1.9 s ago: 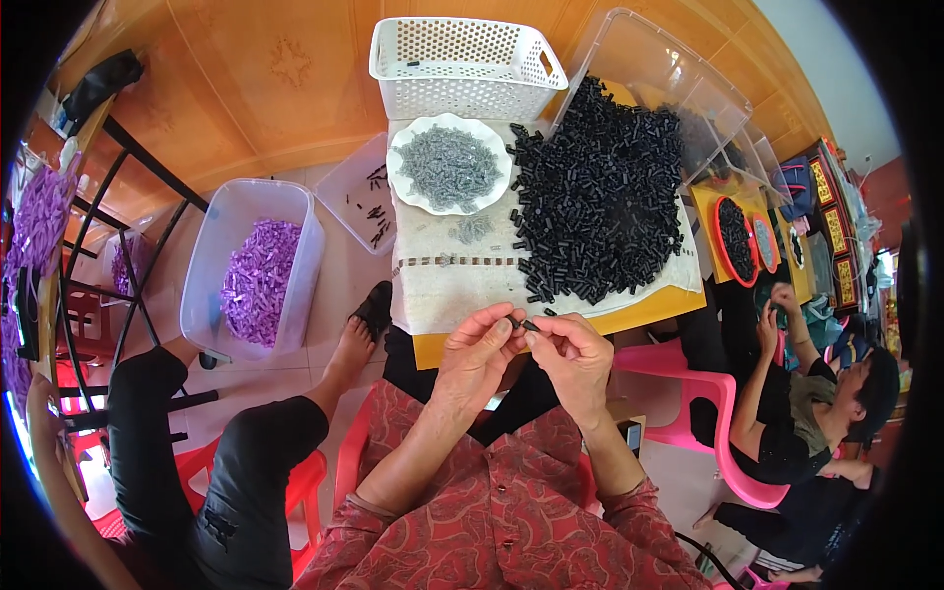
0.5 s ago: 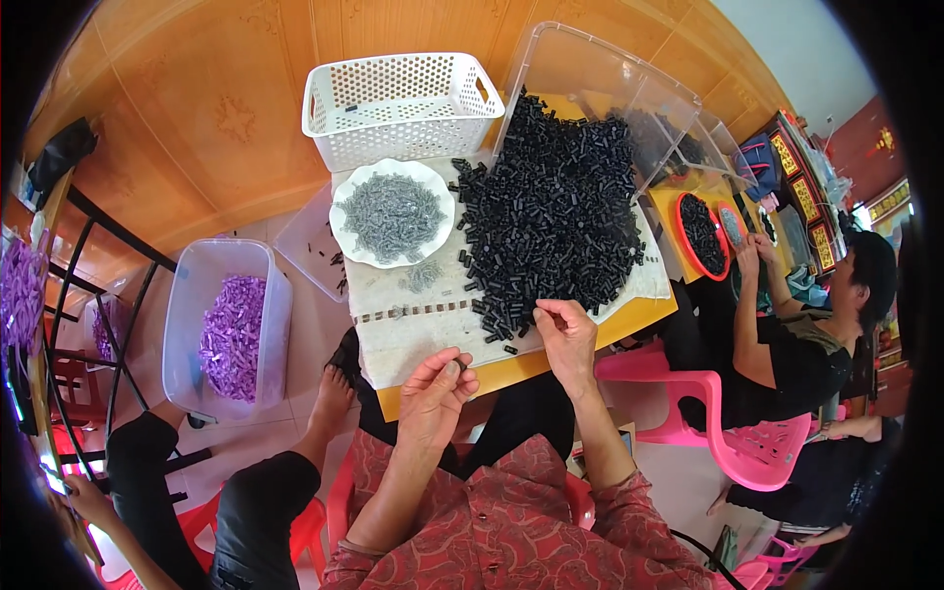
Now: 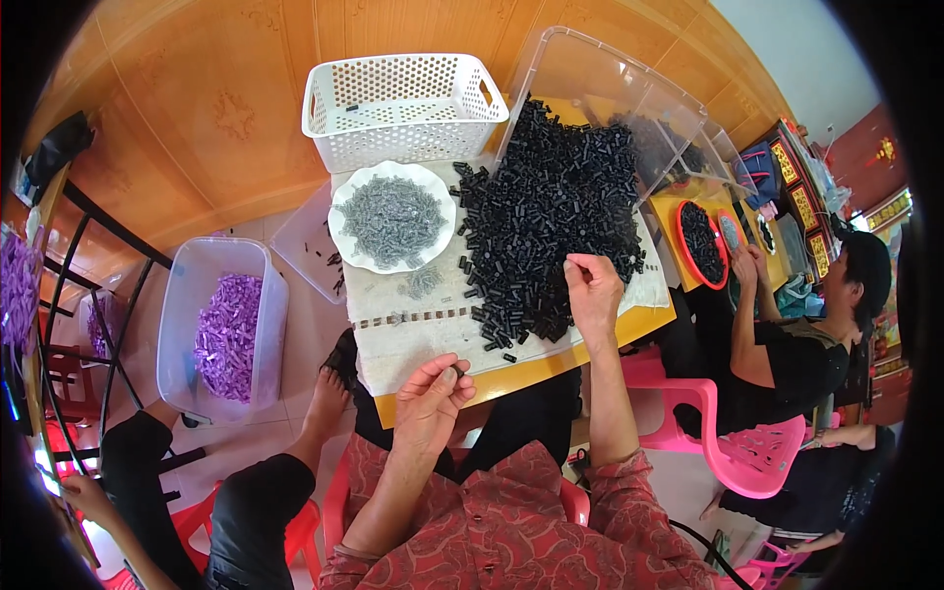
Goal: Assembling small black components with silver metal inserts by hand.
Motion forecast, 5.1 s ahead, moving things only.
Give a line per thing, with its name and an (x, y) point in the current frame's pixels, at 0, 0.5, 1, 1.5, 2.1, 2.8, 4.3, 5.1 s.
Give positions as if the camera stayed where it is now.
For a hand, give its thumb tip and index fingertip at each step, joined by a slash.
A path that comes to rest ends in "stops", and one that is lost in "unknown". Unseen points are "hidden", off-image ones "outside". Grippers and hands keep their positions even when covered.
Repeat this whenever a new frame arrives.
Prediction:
right hand: (568, 265)/(570, 258) (561, 282)/(564, 272) (539, 263)/(545, 253) (568, 261)/(570, 256) (540, 275)/(546, 271) (523, 266)/(517, 252) (540, 223)/(535, 204) (565, 283)/(557, 274)

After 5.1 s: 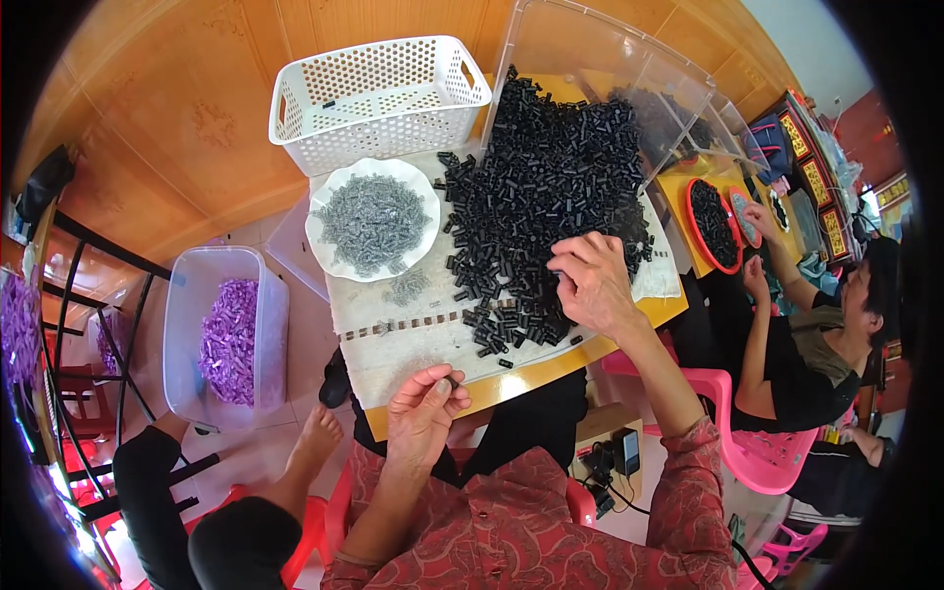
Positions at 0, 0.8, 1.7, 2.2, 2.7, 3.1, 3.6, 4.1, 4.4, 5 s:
small black component with metal insert: hidden hidden hidden hidden (512, 287) (515, 289) (513, 349) (484, 389) (479, 396) (475, 397)
right hand: (565, 278)/(556, 269) (525, 300)/(519, 287) (568, 281)/(560, 266) (512, 281)/(521, 278) (514, 291)/(516, 282) (521, 292)/(522, 283) (521, 356)/(519, 340) (497, 395)/(488, 380) (493, 400)/(484, 387) (486, 408)/(481, 390)

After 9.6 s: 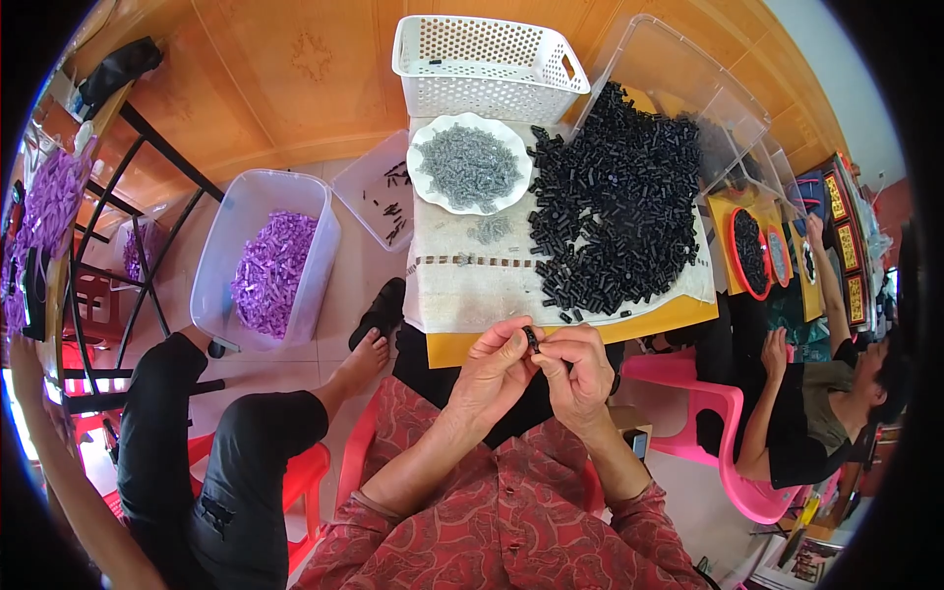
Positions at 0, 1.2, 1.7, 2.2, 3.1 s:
right hand: (535, 353)/(547, 347) (526, 349)/(539, 345) (527, 348)/(539, 344) (524, 353)/(532, 325) (525, 361)/(539, 321)

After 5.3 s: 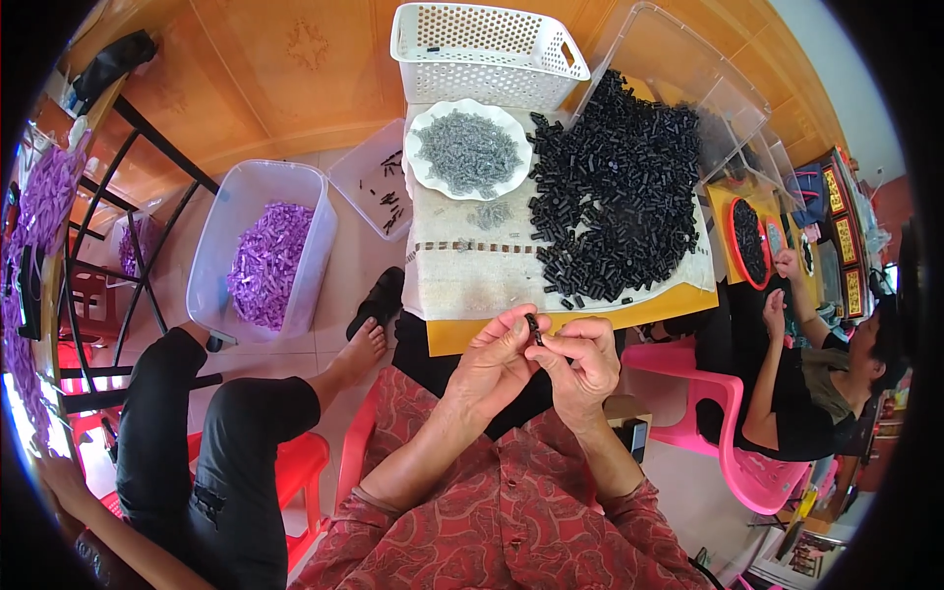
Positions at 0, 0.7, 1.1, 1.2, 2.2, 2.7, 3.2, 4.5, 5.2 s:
small black plastic component: (531, 322) (533, 325) (538, 330) (539, 330) (536, 336) (536, 332) (521, 321) (504, 337) (506, 343)
small black component with metal insert: (537, 338) (538, 337) (542, 341) (543, 341) (539, 345) (539, 342) (531, 336) (530, 358) (522, 361)
left hand: (514, 323)/(528, 308) (518, 330)/(531, 311) (523, 334)/(533, 319) (524, 335)/(534, 321) (523, 336)/(533, 307) (523, 335)/(535, 311) (506, 329)/(515, 307) (492, 347)/(498, 316) (493, 352)/(495, 327)
right hand: (526, 351)/(545, 341) (528, 349)/(548, 342) (529, 352)/(553, 345) (529, 352)/(554, 343) (525, 356)/(543, 321) (522, 354)/(545, 326) (523, 342)/(547, 336) (532, 368)/(547, 349) (517, 368)/(529, 355)

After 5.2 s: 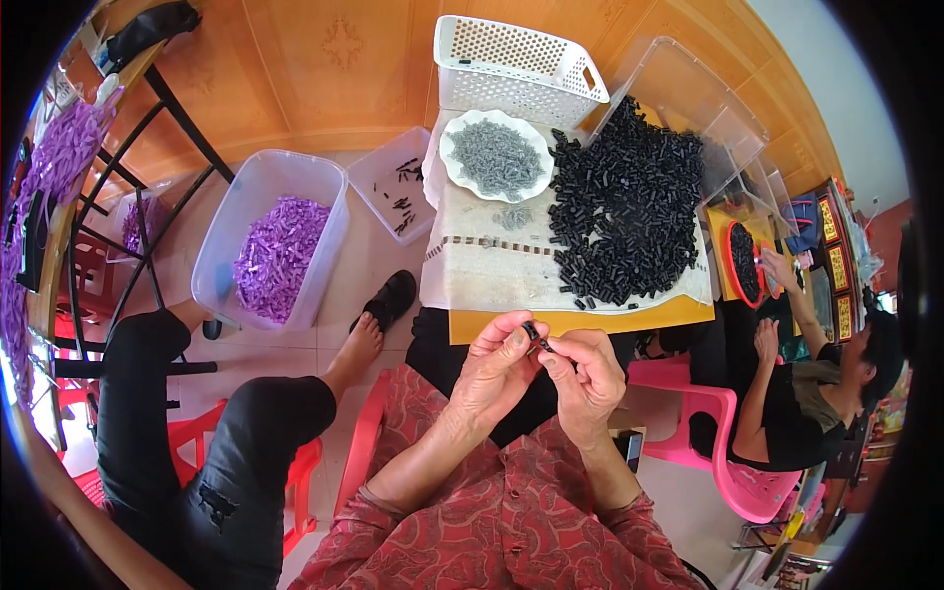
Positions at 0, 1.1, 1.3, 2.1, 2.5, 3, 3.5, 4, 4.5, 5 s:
small black plastic component: (529, 330) (533, 334) (533, 334) (533, 337) (535, 337) (538, 339) (535, 337) (539, 341) stops
left hand: (517, 338)/(521, 315) (520, 341)/(528, 321) (518, 341)/(527, 322) (519, 343)/(529, 324) (524, 344)/(531, 324) (524, 344)/(534, 324) (522, 343)/(532, 323) (527, 344)/(537, 326) (528, 342)/(537, 318) (531, 353)/(542, 314)

